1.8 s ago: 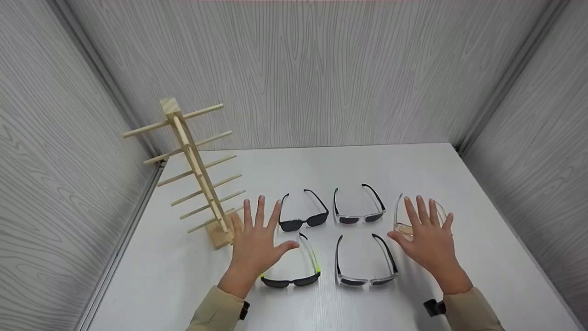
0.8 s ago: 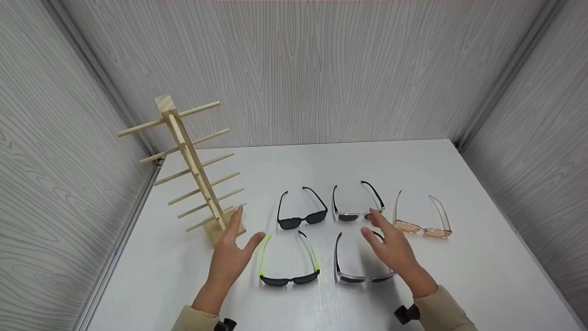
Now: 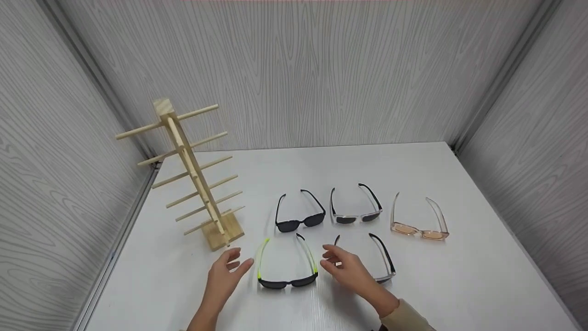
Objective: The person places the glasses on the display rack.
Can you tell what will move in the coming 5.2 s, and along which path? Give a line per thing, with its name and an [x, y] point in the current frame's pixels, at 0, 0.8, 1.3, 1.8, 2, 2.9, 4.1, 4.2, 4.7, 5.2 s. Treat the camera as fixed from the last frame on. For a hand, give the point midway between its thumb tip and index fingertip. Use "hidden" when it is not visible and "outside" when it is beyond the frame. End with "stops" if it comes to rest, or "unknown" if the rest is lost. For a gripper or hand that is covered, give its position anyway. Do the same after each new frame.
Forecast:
sunglasses with neon yellow arms: [288, 282] [288, 282] [287, 282] [285, 282] [283, 280] [270, 265] [238, 248] [235, 247] [229, 239] [226, 237]
left hand: [244, 248] [257, 266] [258, 268] [255, 267] [252, 265] [235, 256] [204, 244] [202, 242] [196, 235] [193, 235]
right hand: [317, 249] [307, 265] [306, 266] [304, 262] [302, 261] [287, 242] [253, 225] [252, 223] [245, 217] [243, 216]

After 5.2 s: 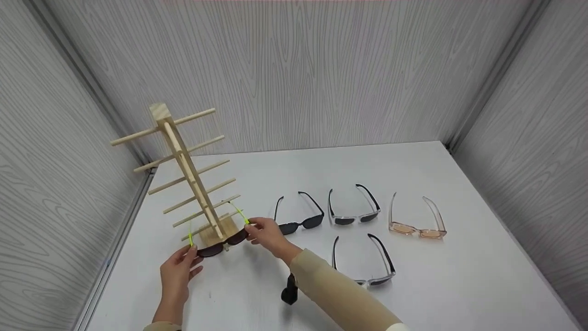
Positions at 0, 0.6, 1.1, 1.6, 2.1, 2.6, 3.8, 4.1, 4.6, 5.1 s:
left hand: [191, 240] [192, 240] [191, 238] [190, 238] [192, 243] [189, 245] [230, 255] [240, 248] [258, 242] [275, 237]
right hand: [242, 220] [242, 222] [241, 220] [240, 219] [241, 222] [245, 221] [271, 220] [291, 218] [321, 210] [352, 212]

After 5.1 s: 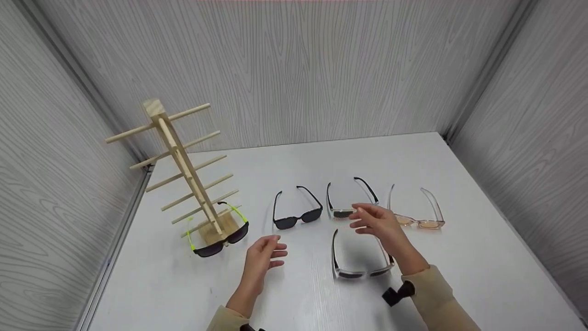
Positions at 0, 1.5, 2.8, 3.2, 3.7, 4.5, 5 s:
clear-framed sunglasses with black arms: [366, 273] [366, 273] [369, 268] [369, 266] [366, 260] [358, 247] [351, 241]
left hand: [274, 231] [325, 248] [335, 258] [335, 257] [332, 249] [322, 238] [314, 233]
right hand: [350, 204] [394, 237] [385, 253] [384, 251] [382, 247] [374, 235] [368, 230]

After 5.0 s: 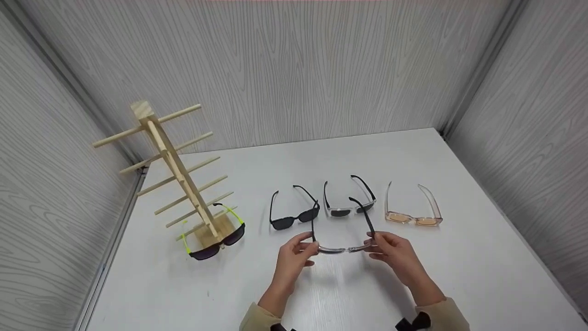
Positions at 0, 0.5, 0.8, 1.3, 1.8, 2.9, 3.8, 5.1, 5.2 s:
clear-framed sunglasses with black arms: [346, 249] [339, 246] [333, 243] [323, 241] [312, 242] [279, 244] [247, 244] [216, 234] [216, 233]
left hand: [311, 233] [303, 230] [298, 229] [286, 229] [275, 230] [243, 240] [209, 245] [176, 235] [177, 235]
right hand: [366, 229] [358, 224] [353, 223] [342, 219] [332, 220] [299, 214] [264, 212] [233, 203] [234, 203]

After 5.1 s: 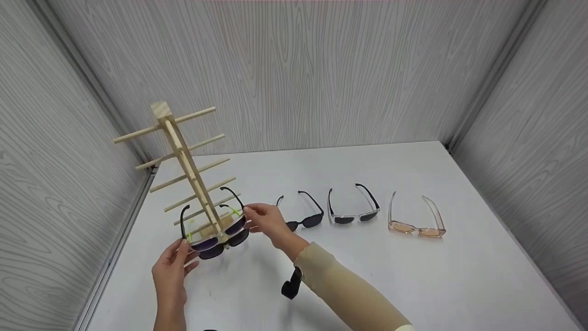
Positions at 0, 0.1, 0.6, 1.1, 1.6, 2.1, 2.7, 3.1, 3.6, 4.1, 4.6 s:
left hand: [183, 233] [184, 232] [183, 231] [185, 231] [182, 234] [184, 241] [200, 247] [211, 247] [225, 245] [244, 242] [258, 239]
right hand: [240, 205] [240, 204] [239, 205] [239, 205] [242, 206] [252, 213] [258, 220] [267, 224] [284, 225] [301, 227] [316, 221]

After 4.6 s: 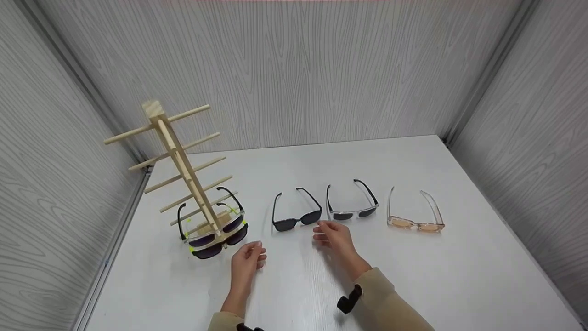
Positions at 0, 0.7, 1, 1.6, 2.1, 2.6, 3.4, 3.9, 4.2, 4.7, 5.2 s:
left hand: [256, 238] [265, 228] [269, 223] [273, 219] [272, 220] [271, 219] [272, 218] [270, 219] [267, 219] [263, 220] [254, 223]
right hand: [314, 218] [318, 212] [318, 210] [315, 207] [313, 207] [314, 207] [319, 205] [318, 203] [315, 202] [312, 198] [304, 196]

